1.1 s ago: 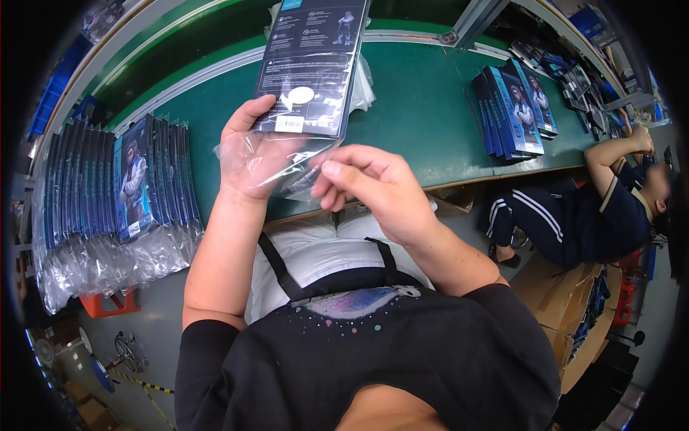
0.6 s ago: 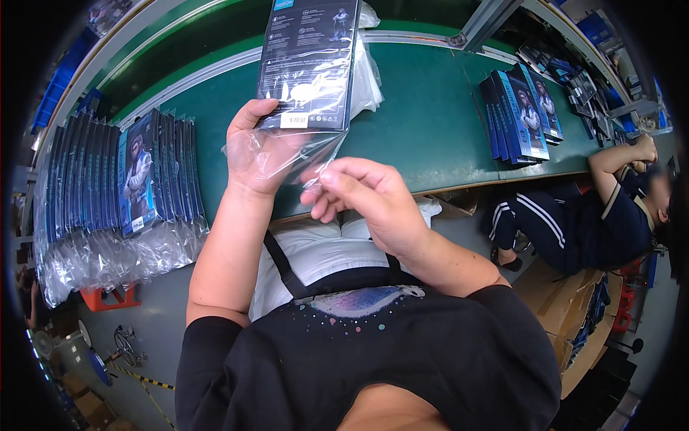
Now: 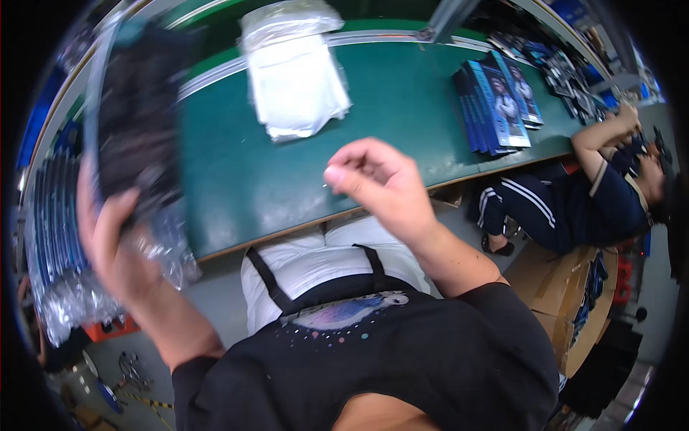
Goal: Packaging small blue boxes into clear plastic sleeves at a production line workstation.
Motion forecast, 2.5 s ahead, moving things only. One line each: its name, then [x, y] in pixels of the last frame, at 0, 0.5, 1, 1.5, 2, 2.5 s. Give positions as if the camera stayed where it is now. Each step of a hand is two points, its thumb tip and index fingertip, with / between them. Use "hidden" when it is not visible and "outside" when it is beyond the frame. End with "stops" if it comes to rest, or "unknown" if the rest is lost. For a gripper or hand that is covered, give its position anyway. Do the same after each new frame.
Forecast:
blue box in clear plastic sleeve: [138, 121] [116, 211] stops
unsleeved blue box: [500, 105] [493, 104] [447, 126] [415, 141] [406, 139] [406, 139]
left hand: [126, 196]/[112, 144] [156, 203]/[134, 167] [279, 129]/[287, 112] [311, 139]/[314, 104] [309, 131]/[315, 104] [310, 120]/[308, 90]
right hand: [336, 172]/[336, 163] [468, 104]/[500, 82] [465, 101]/[419, 104] [387, 98]/[409, 69] [303, 21]/[301, 9] [302, 26]/[301, 17]

